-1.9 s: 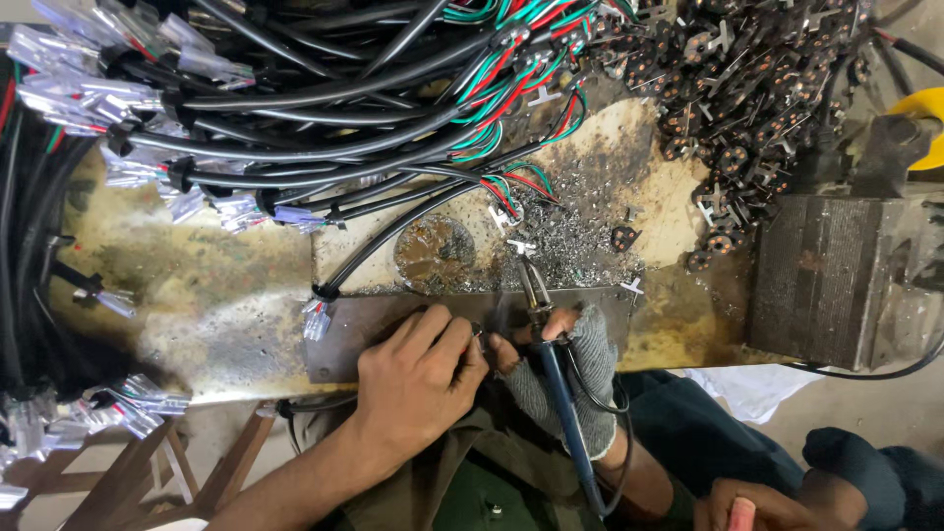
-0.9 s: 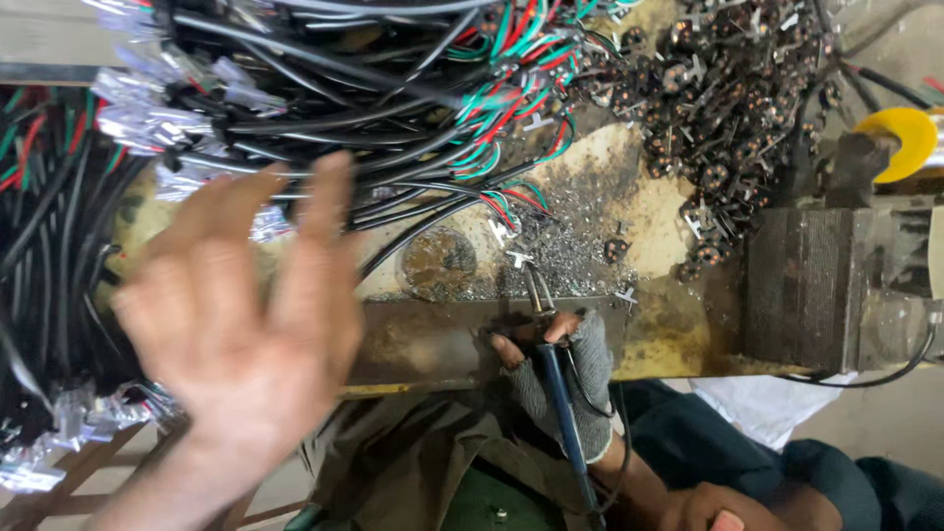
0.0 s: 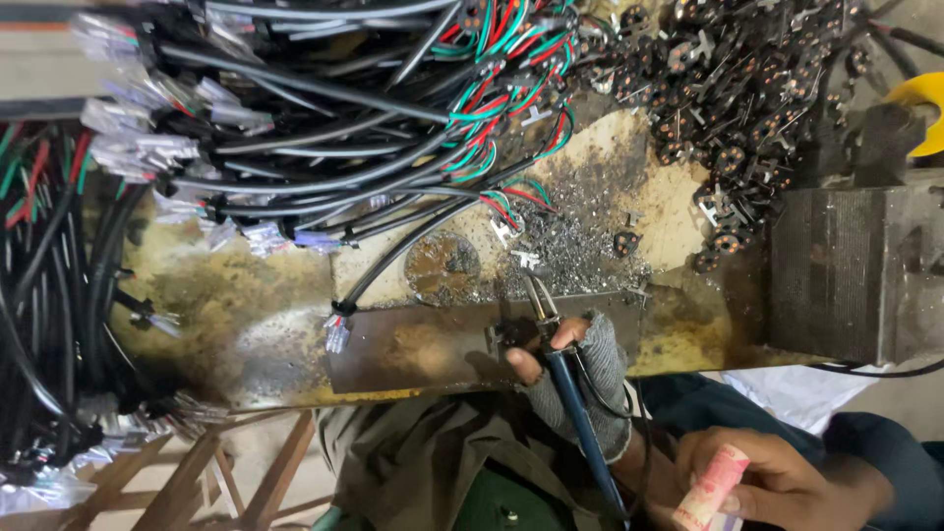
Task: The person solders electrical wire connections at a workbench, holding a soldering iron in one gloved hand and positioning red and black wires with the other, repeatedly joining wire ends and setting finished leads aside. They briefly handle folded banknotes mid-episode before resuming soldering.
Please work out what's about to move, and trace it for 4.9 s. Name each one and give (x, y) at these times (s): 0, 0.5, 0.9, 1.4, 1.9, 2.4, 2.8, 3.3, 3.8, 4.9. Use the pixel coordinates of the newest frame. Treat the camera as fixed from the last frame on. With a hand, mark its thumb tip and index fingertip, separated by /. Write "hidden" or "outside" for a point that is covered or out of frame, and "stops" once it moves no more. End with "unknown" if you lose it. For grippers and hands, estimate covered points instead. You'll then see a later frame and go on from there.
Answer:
blue-handled soldering iron: (568, 391) (601, 382) (595, 379) (590, 374) (590, 382) (587, 366) (593, 359) (595, 368) stops
black cable with red and green wires: hidden (454, 394) (457, 381) (465, 395) (435, 397) (439, 390) (408, 399) stops
folded red banknotes: (711, 488) (711, 488) (711, 488) (711, 488) (711, 488) (711, 488) (711, 488) (514, 496) (384, 442) (305, 415)
left hand: (119, 354)/(102, 347) (459, 415)/(453, 397) (485, 376)/(479, 356) (482, 387)/(491, 365) (491, 382)/(483, 366) (491, 375)/(476, 357) (542, 465)/(524, 415) (502, 510)/(502, 480) (386, 442)/(392, 413) (308, 439)/(315, 383)
right hand: (725, 496)/(706, 492) (731, 496)/(718, 495) (725, 499)/(708, 483) (726, 496)/(712, 471) (711, 488)/(699, 467) (670, 495)/(648, 481) (645, 499)/(635, 482) (644, 514)/(625, 506) (535, 353)/(570, 324) (516, 351)/(572, 319)

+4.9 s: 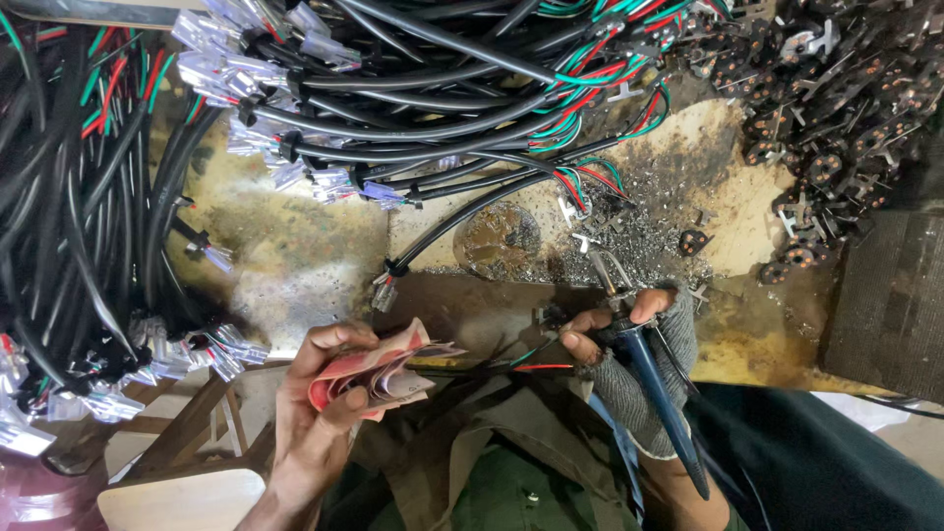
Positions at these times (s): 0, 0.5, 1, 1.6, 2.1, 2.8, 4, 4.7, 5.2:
folded red banknotes: (376, 372) (374, 370) (375, 369) (376, 366) (380, 362) (394, 357) (353, 416) (384, 435) hidden
left hand: (354, 395)/(361, 340) (362, 389)/(357, 329) (369, 392)/(360, 333) (373, 389)/(364, 334) (383, 389)/(363, 330) (380, 374)/(381, 308) (344, 413)/(349, 383) (414, 442)/(391, 427) (330, 481)/(342, 453)

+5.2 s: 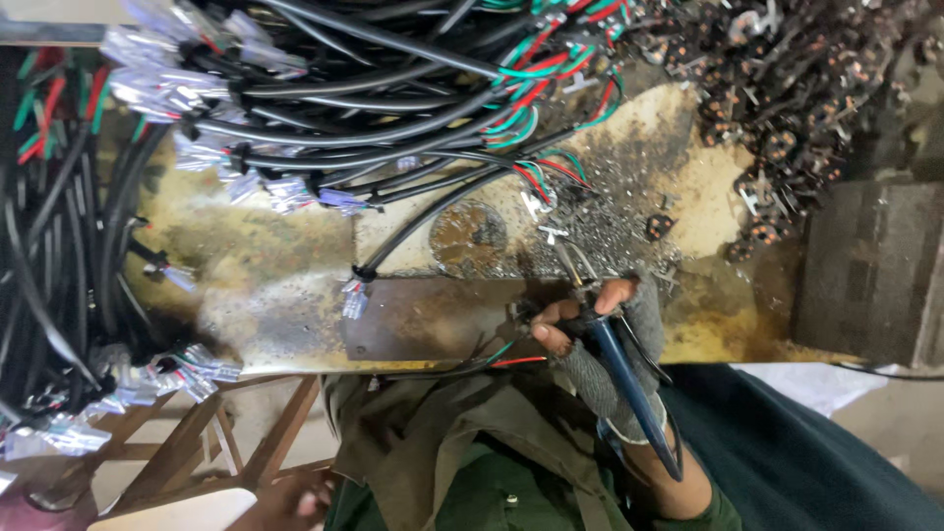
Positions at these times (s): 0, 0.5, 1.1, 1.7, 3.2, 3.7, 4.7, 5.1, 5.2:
black cable with red and green wires: (420, 376) (420, 376) (420, 376) (420, 376) (420, 376) (420, 376) (420, 376) (468, 364) (460, 355)
left hand: (321, 493)/(332, 463) (342, 463)/(349, 446) (368, 448)/(372, 426) (356, 417)/(359, 398) (345, 416)/(346, 399) (322, 439)/(323, 421) (344, 424)/(348, 403) (516, 341)/(507, 328) (511, 338)/(501, 330)
right hand: (540, 327)/(601, 304) (537, 327)/(597, 303) (538, 333)/(594, 306) (537, 333)/(591, 308) (532, 336)/(580, 313) (537, 333)/(588, 312) (536, 336)/(592, 313) (532, 335)/(575, 323) (536, 335)/(596, 318)

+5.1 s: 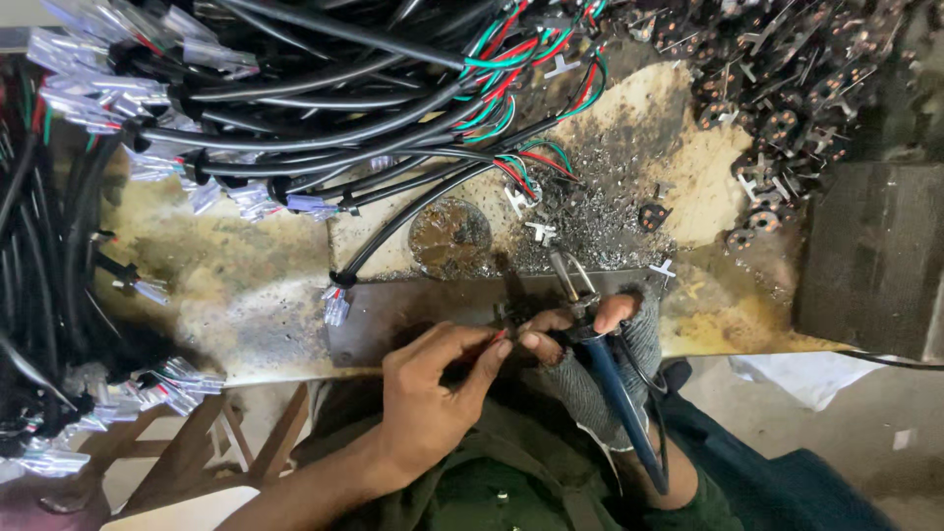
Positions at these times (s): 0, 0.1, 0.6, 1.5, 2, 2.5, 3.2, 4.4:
blue-handled soldering iron: (606, 369) (599, 366) (578, 368) (584, 408) (554, 383) (920, 452) (577, 376) (585, 397)
black cable with red and green wires: (454, 369) (446, 359) (405, 305) (442, 356) (437, 349) (436, 348) (434, 344) (447, 354)
small round black contact disc: (509, 316) (508, 317) (499, 318) (483, 319) (501, 321) hidden hidden hidden
left hand: (500, 346)/(490, 333) (495, 343)/(484, 335) (430, 281)/(422, 277) (478, 334)/(474, 328) (468, 345)/(466, 335) (474, 338)/(466, 332) (462, 331)/(460, 319) (481, 336)/(476, 326)
right hand: (521, 335)/(563, 323) (524, 337)/(585, 318) (521, 342)/(559, 323) (554, 358)/(566, 351) (519, 340)/(534, 326) (888, 296)/outside (567, 345)/(565, 308) (546, 361)/(570, 342)

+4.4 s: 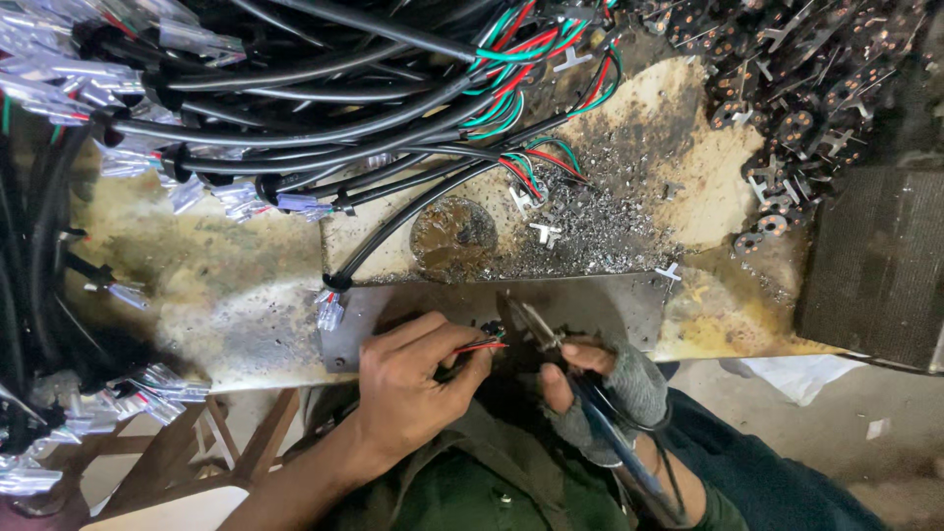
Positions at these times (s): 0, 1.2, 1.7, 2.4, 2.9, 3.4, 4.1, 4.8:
blue-handled soldering iron: (590, 409) (585, 432) (581, 435) (599, 430) (552, 414) (552, 423) (581, 382) (578, 375)
black cable with red and green wires: (447, 363) (447, 360) (445, 361) (450, 359) (450, 358) (451, 357) (430, 380) (419, 320)
small round black contact disc: (493, 329) (493, 329) (493, 329) (493, 329) (493, 329) (493, 329) (480, 311) (474, 299)
left hand: (483, 346)/(479, 336) (484, 342)/(470, 336) (484, 345)/(468, 341) (484, 340)/(465, 341) (485, 342)/(466, 338) (486, 343)/(465, 342) (468, 338)/(461, 328) (450, 283)/(437, 302)
right hand: (549, 370)/(576, 351) (557, 380)/(563, 378) (544, 387)/(551, 383) (561, 385)/(567, 390) (519, 393)/(529, 379) (527, 389)/(525, 376) (509, 336)/(547, 327) (502, 333)/(534, 331)

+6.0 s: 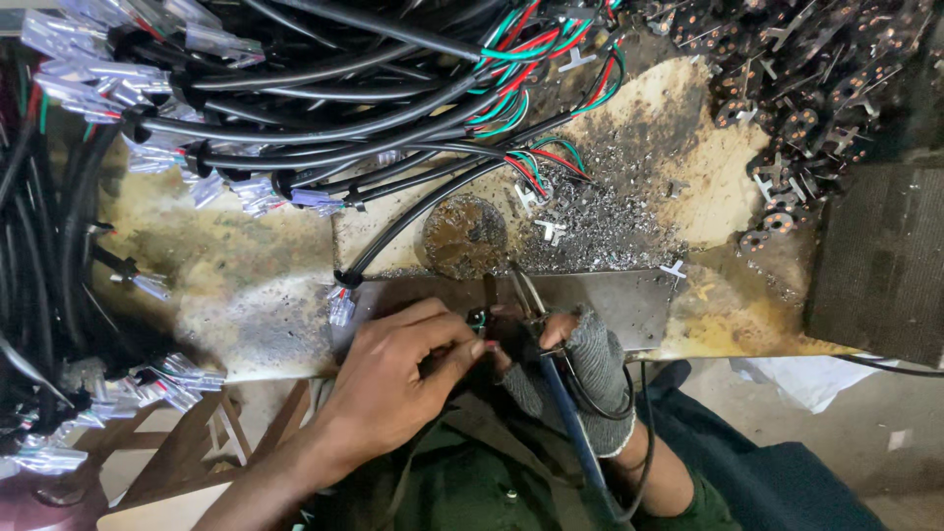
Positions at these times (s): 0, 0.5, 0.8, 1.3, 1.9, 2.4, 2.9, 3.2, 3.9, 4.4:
blue-handled soldering iron: (561, 391) (584, 408) (590, 420) (588, 417) (585, 422) (592, 423) (583, 418) (578, 417) (714, 228) (688, 309)
black cable with red and green wires: (431, 361) (456, 348) stops
left hand: (474, 347)/(470, 344) (481, 322)/(462, 333) stops
right hand: (543, 339)/(515, 334) (534, 360)/(566, 348) (536, 374)/(552, 378) (545, 362)/(552, 365) (542, 375)/(558, 376) (557, 374)/(561, 380) (546, 382)/(560, 373) (536, 369)/(567, 351) (671, 178)/(746, 149) (605, 282)/(674, 257)

